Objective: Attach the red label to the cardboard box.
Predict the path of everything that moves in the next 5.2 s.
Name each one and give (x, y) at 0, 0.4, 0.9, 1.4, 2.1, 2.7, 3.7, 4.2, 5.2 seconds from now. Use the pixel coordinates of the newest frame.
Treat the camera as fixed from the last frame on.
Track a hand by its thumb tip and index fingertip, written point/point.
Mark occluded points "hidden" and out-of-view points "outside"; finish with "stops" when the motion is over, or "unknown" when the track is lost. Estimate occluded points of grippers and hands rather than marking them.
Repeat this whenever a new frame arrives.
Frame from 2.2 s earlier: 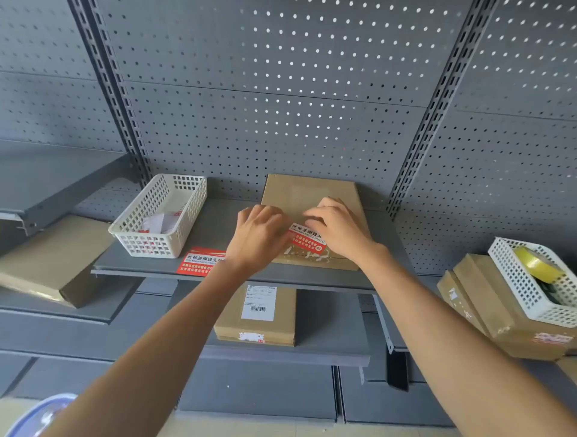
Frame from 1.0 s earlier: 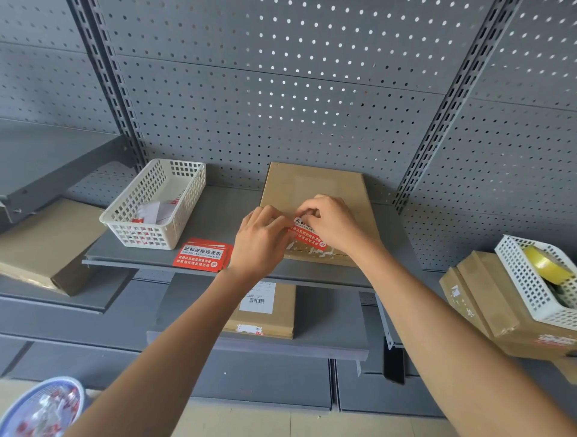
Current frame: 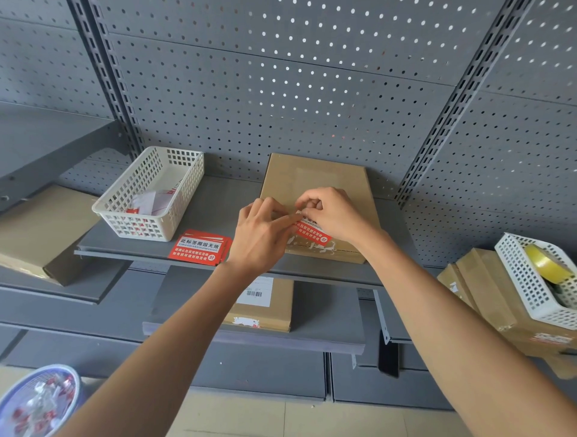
left hand: (292, 226)/(296, 214) (292, 227)/(296, 213) (293, 225)/(295, 213) (295, 226)/(297, 214) (292, 206)/(294, 211) (306, 205)/(295, 210) stops
right hand: (302, 210)/(296, 210) (304, 210)/(297, 213) (298, 207)/(298, 209) (301, 205)/(298, 210) (301, 202)/(299, 205) (307, 208)/(308, 214) (314, 216)/(321, 216) (323, 220)/(327, 222) (317, 220)/(323, 211)

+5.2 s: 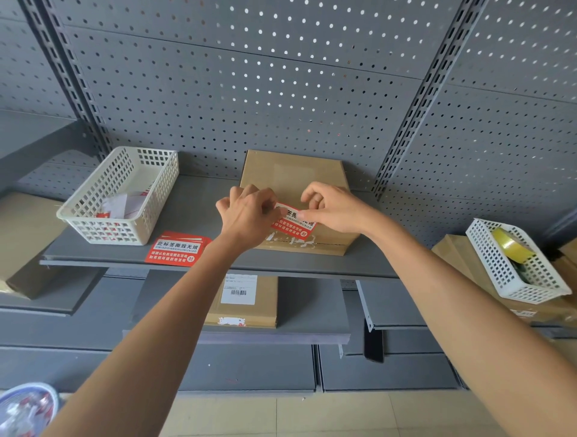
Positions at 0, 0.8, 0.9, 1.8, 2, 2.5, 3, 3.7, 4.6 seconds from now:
left hand: (282, 203)/(272, 209) (271, 209)/(267, 212) (269, 209)/(266, 211) (267, 216)/(265, 216) (270, 218)/(266, 212) (272, 216)/(267, 214) (279, 216)/(278, 208) (281, 218)/(278, 208) (301, 221)/(301, 217)
right hand: (296, 215)/(302, 206) (274, 214)/(282, 207) (269, 216)/(277, 213) (274, 215)/(276, 216) (273, 216)/(277, 217) (293, 223)/(295, 220) (293, 221)/(297, 222) (315, 224)/(316, 222) (313, 229)/(314, 231)

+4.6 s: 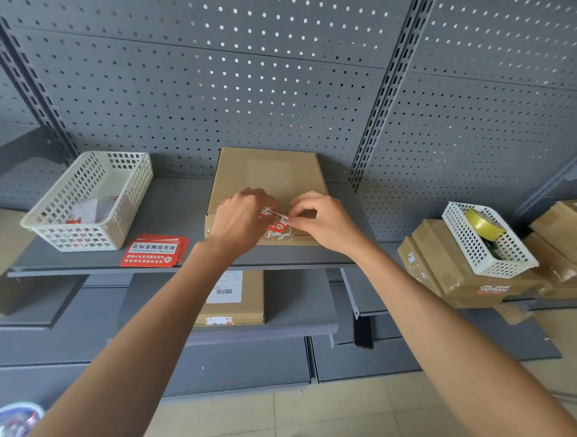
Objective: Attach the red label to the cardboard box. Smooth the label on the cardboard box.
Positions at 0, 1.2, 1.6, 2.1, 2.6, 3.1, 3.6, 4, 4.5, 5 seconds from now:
red and white label: (276, 223) (266, 218) (265, 217) (263, 221) (258, 216) (260, 217) (265, 214) (255, 206) (261, 208) (270, 221)
left hand: (275, 214)/(276, 210) (257, 210)/(254, 209) (255, 215)/(251, 205) (250, 218)/(245, 217) (252, 219)/(245, 216) (250, 223)/(245, 217) (248, 215)/(243, 216) (237, 208)/(237, 210) (245, 213)/(245, 212) (249, 223)/(251, 230)
right hand: (288, 221)/(289, 223) (272, 215)/(284, 197) (272, 216)/(274, 218) (272, 217)/(273, 221) (254, 217)/(259, 219) (257, 221)/(260, 223) (286, 218)/(287, 218) (291, 209)/(283, 198) (287, 212)/(284, 211) (295, 223)/(295, 224)

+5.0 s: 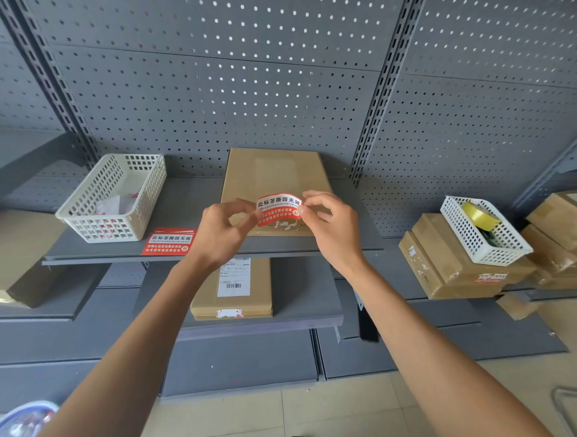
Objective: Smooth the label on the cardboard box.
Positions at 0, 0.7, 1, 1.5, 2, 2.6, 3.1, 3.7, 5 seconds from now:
red and white label: (279, 208) (285, 226) (283, 229) (280, 224) (284, 199) (281, 178) (280, 165) stops
flat brown cardboard box: (276, 191) (276, 191) (276, 191) (276, 190) (275, 179) (276, 172) (276, 163) stops
left hand: (260, 210)/(262, 217) (264, 221)/(262, 220) (266, 227)/(262, 225) (262, 223)/(259, 223) (266, 197)/(266, 199) (263, 172)/(263, 181) (261, 156)/(259, 169) (258, 153)/(258, 165) (259, 156)/(256, 165)
right hand: (301, 209)/(301, 210) (308, 225)/(308, 230) (306, 225)/(307, 230) (302, 221)/(303, 225) (309, 195)/(310, 200) (304, 176)/(306, 180) (304, 161)/(304, 165) (299, 158)/(302, 161) (299, 158)/(306, 157)

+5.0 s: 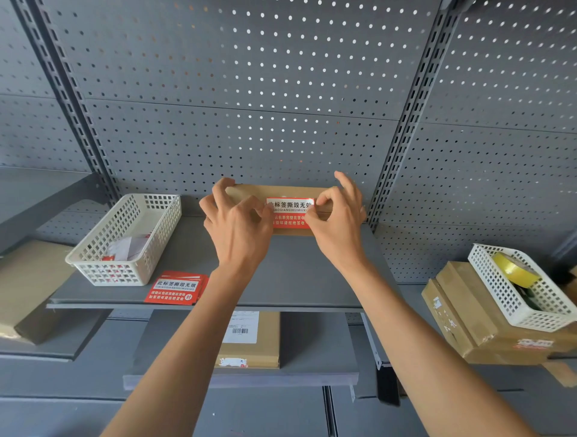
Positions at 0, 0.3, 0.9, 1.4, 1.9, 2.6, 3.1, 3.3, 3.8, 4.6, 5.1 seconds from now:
left hand: (269, 206)/(266, 215) (268, 205)/(265, 215) (280, 196)/(261, 211) (277, 194)/(260, 211) (264, 196)/(255, 212) (281, 200)/(259, 211) (273, 206)/(256, 211) (273, 208)/(256, 209) (269, 223)/(257, 207) (294, 222)/(258, 207) (287, 240)/(255, 207)
right hand: (311, 209)/(318, 208) (316, 208)/(321, 205) (292, 195)/(315, 186) (294, 194)/(316, 187) (311, 194)/(315, 188) (296, 195)/(314, 187) (309, 201)/(316, 185) (307, 206)/(315, 182) (308, 225)/(315, 180) (295, 218)/(309, 184) (285, 212)/(308, 186)

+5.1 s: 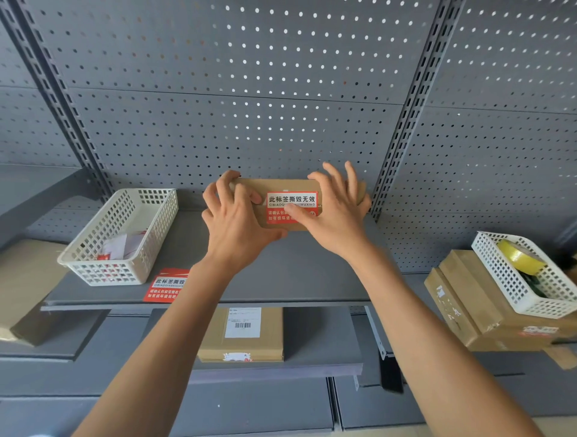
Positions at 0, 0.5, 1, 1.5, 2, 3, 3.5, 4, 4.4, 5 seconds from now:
left hand: (290, 234)/(256, 200) (289, 217)/(256, 201) (284, 209)/(257, 200) (275, 225)/(257, 199) (288, 218)/(256, 200) (280, 197)/(255, 203) (272, 188)/(255, 207) (265, 185)/(252, 208) (269, 195)/(252, 207) (276, 225)/(256, 205)
right hand: (287, 205)/(310, 176) (285, 226)/(310, 178) (292, 208)/(309, 176) (298, 229)/(309, 178) (301, 216)/(310, 177) (304, 195)/(309, 176) (318, 184)/(310, 177) (323, 181)/(309, 178) (311, 196)/(310, 174) (313, 225)/(310, 174)

